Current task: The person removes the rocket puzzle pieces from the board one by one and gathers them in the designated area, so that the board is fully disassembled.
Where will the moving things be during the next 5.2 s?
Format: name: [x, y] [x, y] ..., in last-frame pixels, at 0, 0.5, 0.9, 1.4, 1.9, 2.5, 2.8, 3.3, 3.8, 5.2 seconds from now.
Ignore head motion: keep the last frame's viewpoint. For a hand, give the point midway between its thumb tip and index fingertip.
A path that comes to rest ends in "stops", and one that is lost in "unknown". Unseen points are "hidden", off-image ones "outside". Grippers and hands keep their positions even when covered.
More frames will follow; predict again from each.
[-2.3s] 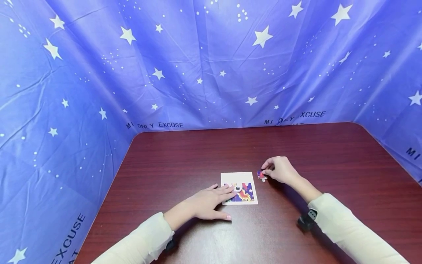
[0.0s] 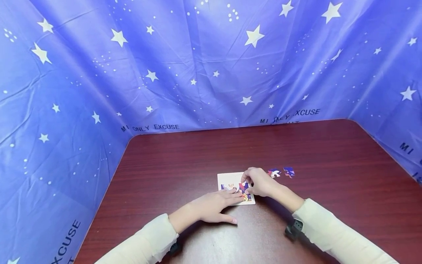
red and purple edge puzzle piece: [245, 187] [245, 186] [245, 186] [244, 186] [242, 185] [245, 184] [251, 184] [265, 187] [285, 187] [292, 183]
right hand: [249, 188] [248, 190] [247, 187] [247, 186] [247, 185] [249, 182] [255, 181] [271, 184] [291, 185] [299, 183]

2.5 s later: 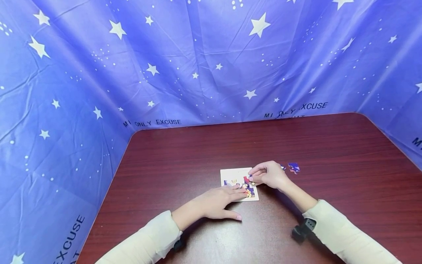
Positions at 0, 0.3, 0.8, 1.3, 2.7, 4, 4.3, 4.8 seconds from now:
red and purple edge puzzle piece: [249, 180] [255, 180] [269, 183] [290, 183] [298, 179] hidden [300, 181] [300, 181]
right hand: [253, 178] [259, 177] [275, 180] [296, 181] [305, 180] [273, 176] [257, 178] [244, 180]

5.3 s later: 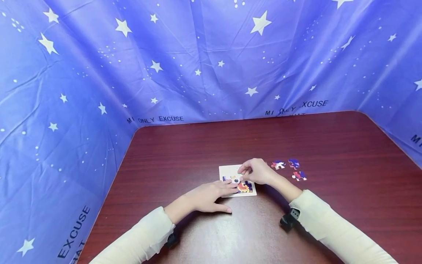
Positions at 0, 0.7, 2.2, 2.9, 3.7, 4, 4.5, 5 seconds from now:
white center puzzle piece with porthole: [236, 180] [236, 180] [236, 177] [243, 177] [263, 180] [271, 180] [284, 177] [285, 176]
right hand: [243, 177] [245, 177] [240, 173] [246, 173] [266, 176] [275, 177] [286, 174] [289, 172]

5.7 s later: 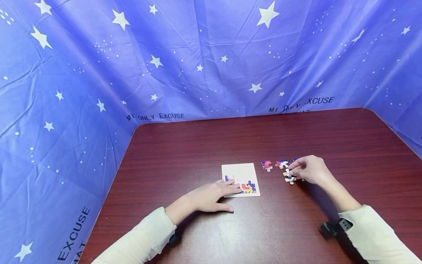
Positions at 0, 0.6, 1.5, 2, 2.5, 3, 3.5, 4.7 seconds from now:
right hand: [293, 173] [293, 171] [253, 174] [245, 181] [246, 182] [245, 182] [245, 182] [239, 178]

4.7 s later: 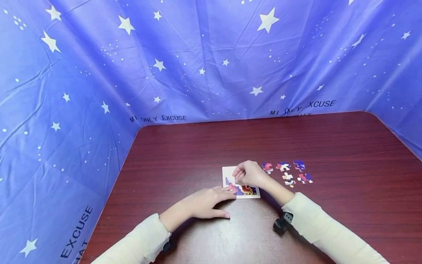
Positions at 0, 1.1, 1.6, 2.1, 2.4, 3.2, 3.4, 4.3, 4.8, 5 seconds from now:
purple and white edge puzzle piece: [230, 181] [235, 179] [250, 178] [269, 180] [272, 180] [270, 180] [270, 180] hidden hidden hidden
right hand: [239, 180] [241, 178] [255, 177] [275, 178] [277, 178] [276, 178] [276, 178] [257, 186] [253, 186] [253, 187]

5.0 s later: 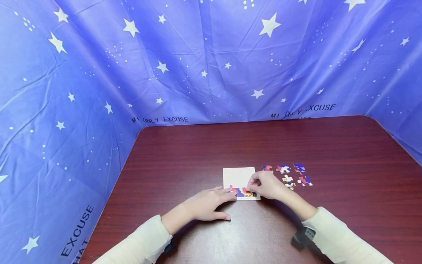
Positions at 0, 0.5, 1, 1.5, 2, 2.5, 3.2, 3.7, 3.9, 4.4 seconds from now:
yellow and purple corner puzzle piece: [252, 194] [252, 192] [252, 191] [251, 192] [251, 192] [253, 190] [276, 191] [293, 193] [296, 194] [307, 196]
right hand: [253, 188] [253, 186] [254, 185] [254, 186] [254, 186] [255, 184] [278, 183] [294, 186] [298, 187] [309, 190]

